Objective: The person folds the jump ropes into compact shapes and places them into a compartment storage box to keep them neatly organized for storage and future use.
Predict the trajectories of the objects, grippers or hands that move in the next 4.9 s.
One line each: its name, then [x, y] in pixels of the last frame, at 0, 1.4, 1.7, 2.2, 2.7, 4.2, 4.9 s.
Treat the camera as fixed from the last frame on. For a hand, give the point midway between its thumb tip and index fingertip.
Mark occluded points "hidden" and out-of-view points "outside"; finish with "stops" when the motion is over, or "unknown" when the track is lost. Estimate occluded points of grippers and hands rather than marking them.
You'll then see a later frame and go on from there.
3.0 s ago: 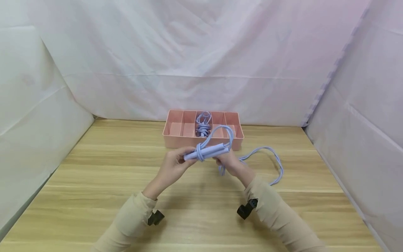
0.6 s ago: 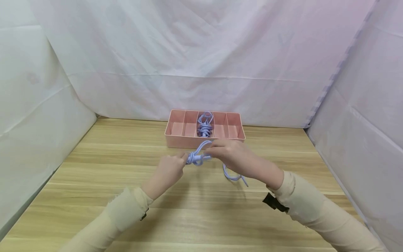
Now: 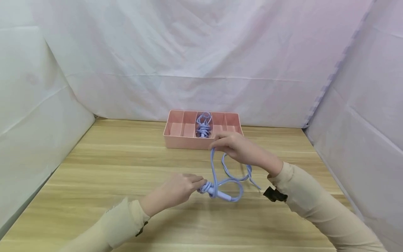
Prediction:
light blue jump rope: [214, 191] [211, 178] [198, 162] [187, 145] [171, 136] [181, 143] [197, 166]
left hand: [202, 185] [199, 176] [187, 165] [177, 153] [164, 144] [170, 149] [185, 168]
right hand: [212, 151] [199, 157] [202, 159] [196, 168] [197, 166] [203, 161] [205, 149]

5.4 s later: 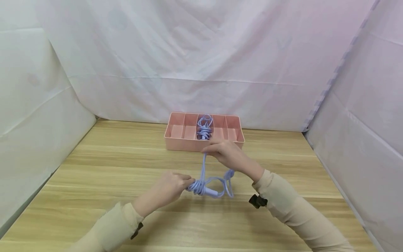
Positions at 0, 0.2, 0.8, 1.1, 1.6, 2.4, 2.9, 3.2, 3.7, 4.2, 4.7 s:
light blue jump rope: [201, 188] [203, 192] [209, 194] [211, 193] [209, 186] [197, 165] [181, 139] [166, 131] [163, 134] [175, 148] [192, 181]
left hand: [190, 185] [194, 189] [200, 191] [201, 189] [199, 185] [186, 169] [173, 148] [159, 140] [155, 142] [165, 155] [182, 181]
right hand: [204, 154] [204, 155] [203, 160] [201, 165] [197, 169] [194, 181] [197, 170] [204, 164] [206, 170] [204, 170] [208, 164]

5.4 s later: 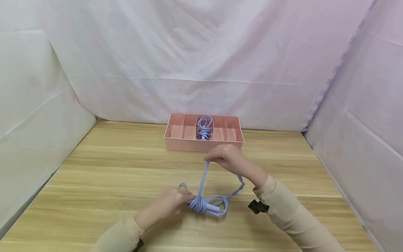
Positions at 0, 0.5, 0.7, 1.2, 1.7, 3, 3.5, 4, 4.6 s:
light blue jump rope: [202, 206] [206, 209] [207, 208] [209, 201] [200, 166] [178, 150] [174, 147] [180, 151] [197, 176]
left hand: [190, 202] [195, 205] [197, 205] [199, 198] [191, 171] [167, 156] [164, 153] [171, 157] [188, 176]
right hand: [207, 161] [208, 159] [208, 159] [205, 165] [203, 175] [193, 195] [195, 183] [193, 162] [195, 160]

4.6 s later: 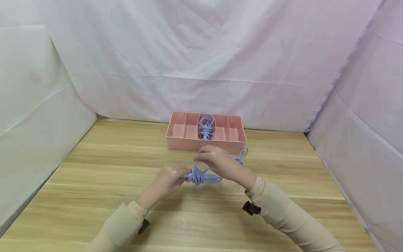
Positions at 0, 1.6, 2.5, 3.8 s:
light blue jump rope: [200, 177] [203, 169] [170, 141] [198, 179]
left hand: [190, 177] [194, 170] [162, 149] [188, 179]

